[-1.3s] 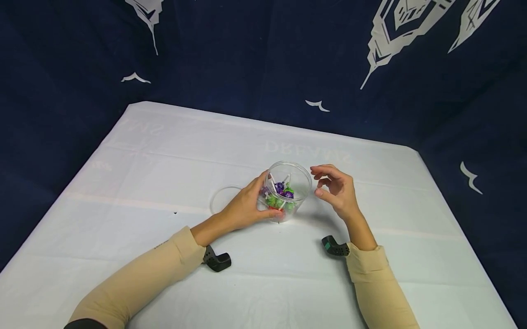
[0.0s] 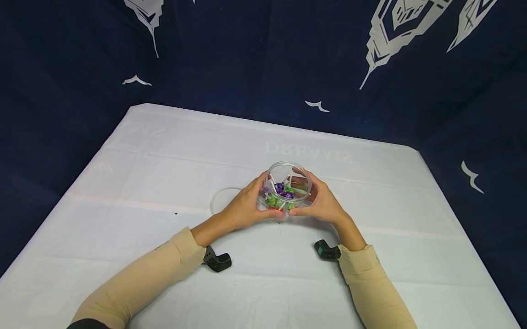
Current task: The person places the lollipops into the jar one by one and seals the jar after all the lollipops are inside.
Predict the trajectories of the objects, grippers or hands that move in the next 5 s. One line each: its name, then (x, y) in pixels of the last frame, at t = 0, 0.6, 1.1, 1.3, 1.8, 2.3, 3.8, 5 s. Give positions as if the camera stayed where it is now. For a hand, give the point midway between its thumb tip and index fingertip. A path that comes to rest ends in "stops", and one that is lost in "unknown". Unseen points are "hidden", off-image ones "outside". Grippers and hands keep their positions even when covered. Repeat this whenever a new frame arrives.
clear round plastic jar lid: (229, 205) (229, 205) (229, 205) (229, 205) (229, 205) (234, 208) (241, 186) (294, 181)
left hand: (283, 191) (283, 191) (279, 188) (272, 186) (245, 195) (237, 208) (244, 184) (295, 180)

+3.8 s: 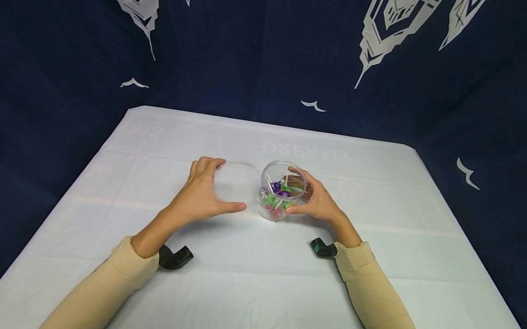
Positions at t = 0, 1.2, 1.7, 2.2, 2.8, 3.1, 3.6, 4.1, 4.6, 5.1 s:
clear round plastic jar lid: (236, 185) (288, 179) stops
left hand: (240, 183) (290, 179) (290, 178) (289, 178) (284, 179) stops

